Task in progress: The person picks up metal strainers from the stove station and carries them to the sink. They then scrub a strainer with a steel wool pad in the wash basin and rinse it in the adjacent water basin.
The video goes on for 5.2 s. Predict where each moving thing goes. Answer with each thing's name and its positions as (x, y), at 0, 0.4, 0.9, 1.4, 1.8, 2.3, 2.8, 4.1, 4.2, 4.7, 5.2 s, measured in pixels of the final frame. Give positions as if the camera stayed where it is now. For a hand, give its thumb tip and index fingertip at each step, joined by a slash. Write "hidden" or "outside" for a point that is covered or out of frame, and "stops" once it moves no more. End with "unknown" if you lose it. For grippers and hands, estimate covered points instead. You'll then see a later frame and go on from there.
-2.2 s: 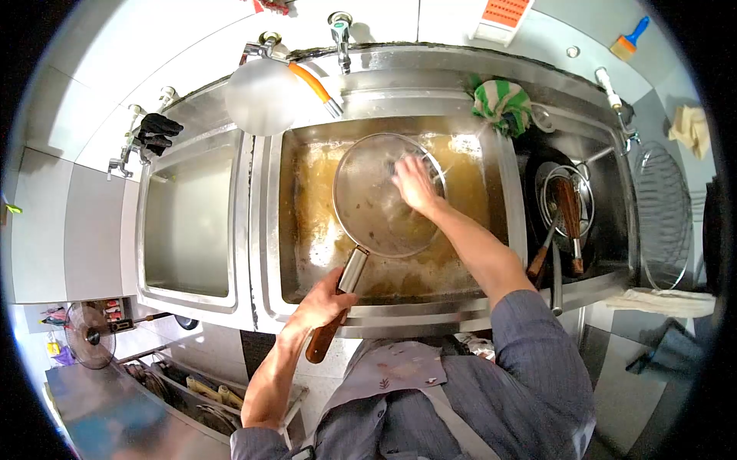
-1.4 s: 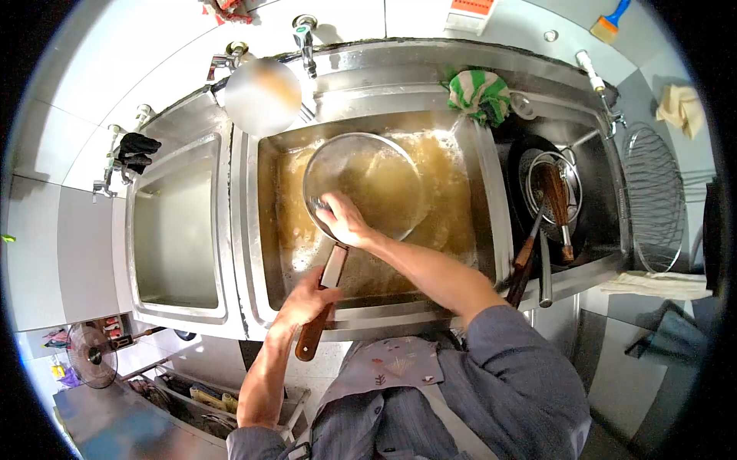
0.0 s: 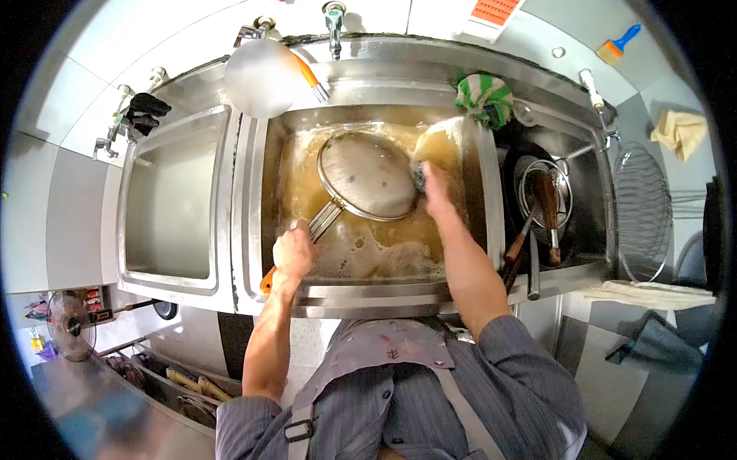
round mesh strainer with wooden handle: (365, 178) (358, 178) (357, 178) (358, 178) (362, 181) (366, 180) (370, 192) (395, 213) stops
steel wool scouring pad: (419, 176) (372, 179) (400, 163) (414, 167) (386, 148) (362, 144) (352, 146) (350, 176) (359, 165) (408, 156) (347, 182)
left hand: (312, 244)/(301, 236) (305, 245)/(299, 235) (305, 249)/(297, 239) (300, 250)/(295, 243) (303, 248)/(301, 241) (308, 246)/(305, 235) (308, 254)/(304, 241) (316, 250)/(315, 245) stops
right hand: (424, 162)/(424, 165) (377, 190)/(379, 171) (406, 175)/(405, 161) (418, 176)/(417, 165) (390, 152)/(385, 141) (373, 151)/(369, 137) (358, 154)/(355, 142) (353, 176)/(362, 176) (363, 165)/(363, 167) (399, 151)/(401, 149) (351, 182)/(357, 183)

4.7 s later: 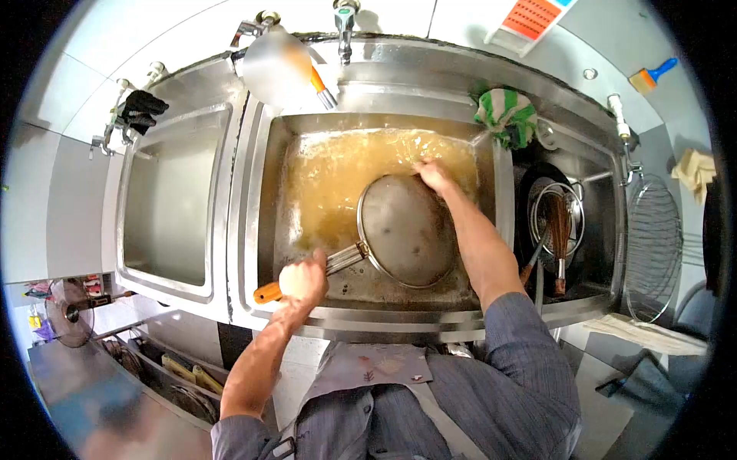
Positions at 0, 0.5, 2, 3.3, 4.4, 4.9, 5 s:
round mesh strainer with wooden handle: (404, 232) (403, 230) (408, 226) (396, 202) (400, 205) (397, 194) (397, 199)
steel wool scouring pad: (419, 169) (351, 197) (385, 165) (369, 216) (387, 152) (455, 181) (456, 195)
left hand: (315, 271)/(314, 263) (315, 265)/(316, 259) (321, 256)/(319, 252) (328, 252)/(321, 242) (319, 255)/(318, 247) (316, 248)/(315, 241) (321, 247)/(319, 239)
right hand: (410, 164)/(412, 161) (356, 198)/(361, 199) (381, 171)/(384, 165) (369, 225)/(368, 220) (389, 154)/(384, 146) (456, 177)/(459, 177) (454, 193)/(464, 191)

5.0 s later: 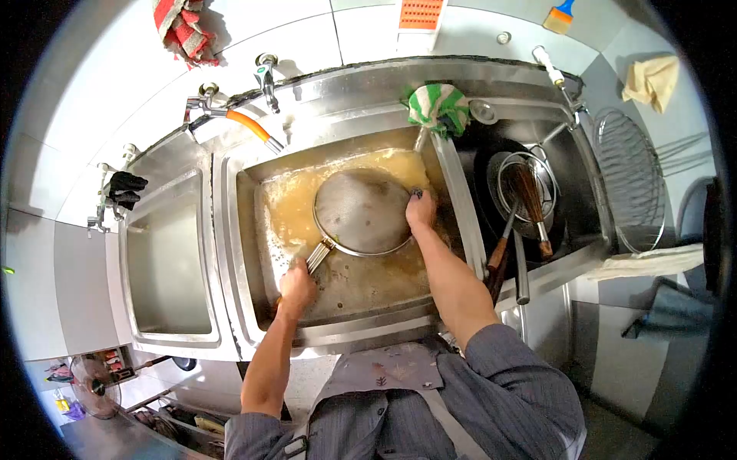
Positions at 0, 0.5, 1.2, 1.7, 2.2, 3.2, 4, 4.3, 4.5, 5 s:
round mesh strainer with wooden handle: (362, 215) (365, 217) (370, 219) (374, 224) (368, 215) (288, 188) (313, 225) (308, 219) (304, 214) (302, 229)
steel wool scouring pad: (417, 195) (352, 203) (398, 172) (354, 177) (431, 204) hidden hidden hidden hidden hidden
left hand: (306, 275)/(302, 269) (342, 255)/(338, 243) (328, 256)/(327, 246) (332, 257)/(331, 245) (325, 254)/(323, 245) (359, 245)/(369, 234) (316, 278)/(311, 276) (320, 270)/(314, 266) (321, 275)/(317, 268) (325, 276)/(318, 267)
right hand: (414, 195)/(424, 189) (359, 203)/(345, 194) (395, 171)/(395, 167) (361, 178)/(354, 177) (427, 205)/(437, 202) (357, 277)/(360, 265) (398, 265)/(402, 261) (397, 258)/(398, 247) (399, 255)/(401, 246) (395, 246)/(399, 236)

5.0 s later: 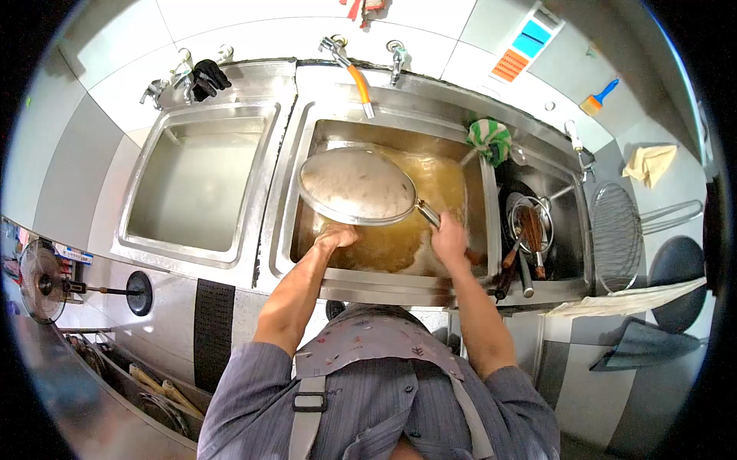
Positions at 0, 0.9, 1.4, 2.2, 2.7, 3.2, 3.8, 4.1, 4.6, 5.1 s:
round mesh strainer with wooden handle: (360, 187) (389, 158) (432, 159) (438, 210) (393, 226) (359, 192) (392, 185) (463, 191) (451, 196) (384, 188)
steel wool scouring pad: hidden hidden (422, 230) (339, 231) (327, 219) (319, 205) (309, 200) (316, 204) stops
left hand: (361, 237)/(353, 230) (425, 253)/(439, 229) (419, 237)/(418, 231) (343, 237)/(341, 228) (331, 224)/(327, 218) (323, 203)/(320, 193) (314, 201)/(310, 192) (319, 204)/(315, 194) stops
right hand: (436, 226)/(441, 219) (462, 206)/(471, 197) (494, 204)/(491, 184) (511, 203)/(500, 193) (451, 242)/(454, 246) (409, 248)/(415, 245) (438, 265)/(443, 264) (473, 274)/(479, 272) (439, 257)/(447, 257) (391, 245)/(395, 250)

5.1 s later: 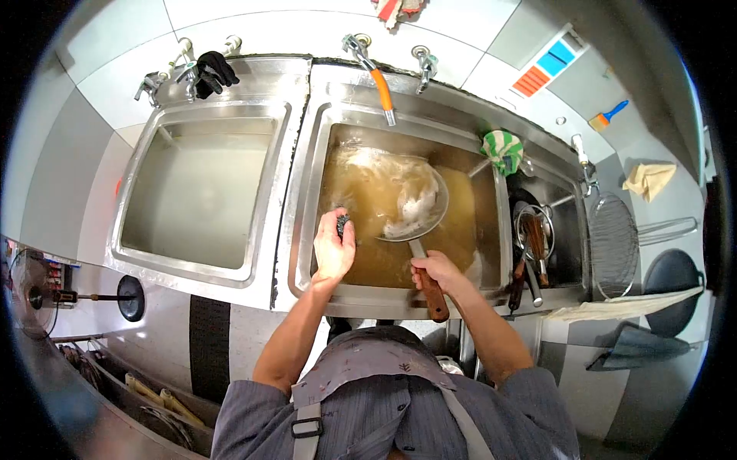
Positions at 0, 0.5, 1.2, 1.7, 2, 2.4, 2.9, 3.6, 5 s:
round mesh strainer with wooden handle: (405, 201) (387, 198) (454, 208) (470, 174) (466, 190) (460, 216) (416, 237) (383, 223) (465, 213)
steel wool scouring pad: (342, 224) (346, 244) (339, 248) (338, 248) (337, 248) (336, 249) (330, 253) (323, 253) (339, 259)
left hand: (347, 224)/(342, 211) (353, 243)/(347, 230) (346, 247)/(337, 236) (345, 246)/(335, 236) (345, 246)/(333, 236) (342, 245)/(329, 236) (333, 247)/(322, 239) (326, 246)/(316, 238) (341, 250)/(333, 239)
right hand: (412, 259)/(416, 265) (417, 262)/(416, 260) (489, 279)/(485, 271) (529, 192)/(527, 178) (513, 175)/(519, 172) (523, 186)/(516, 182) (484, 239)/(480, 238) (448, 279)/(446, 274) (465, 274)/(469, 268)

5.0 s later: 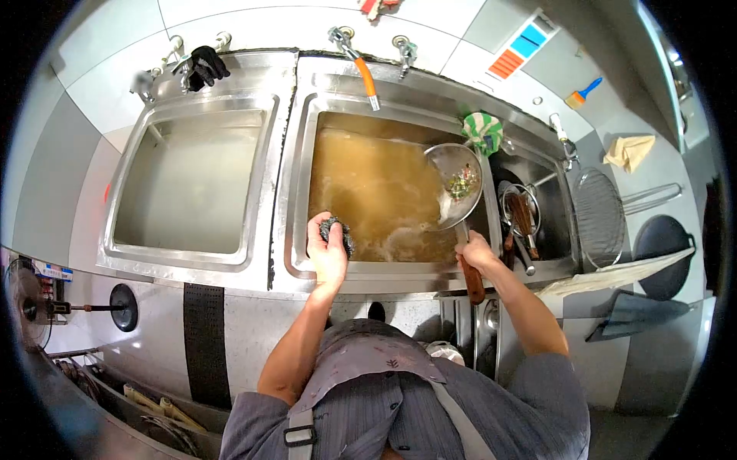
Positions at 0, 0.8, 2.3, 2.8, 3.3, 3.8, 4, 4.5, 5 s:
round mesh strainer with wooden handle: (451, 187) (371, 189) (441, 158) (444, 195) (398, 216) (373, 204) (384, 197) (433, 182) (445, 229)
left hand: (335, 225)/(328, 215) (337, 226)/(327, 216) (336, 225)/(326, 216) (334, 224)/(323, 217) (325, 225)/(316, 219) (322, 225)/(312, 218) (326, 225)/(317, 217) (339, 225)/(330, 216) (344, 227)/(339, 218)
right hand: (456, 246)/(460, 241) (419, 240)/(414, 239) (498, 149)/(485, 144) (502, 156)/(479, 154) (469, 221)/(462, 221) (435, 246)/(431, 244) (445, 248)/(438, 245) (474, 259)/(469, 253) (470, 274)/(468, 283)

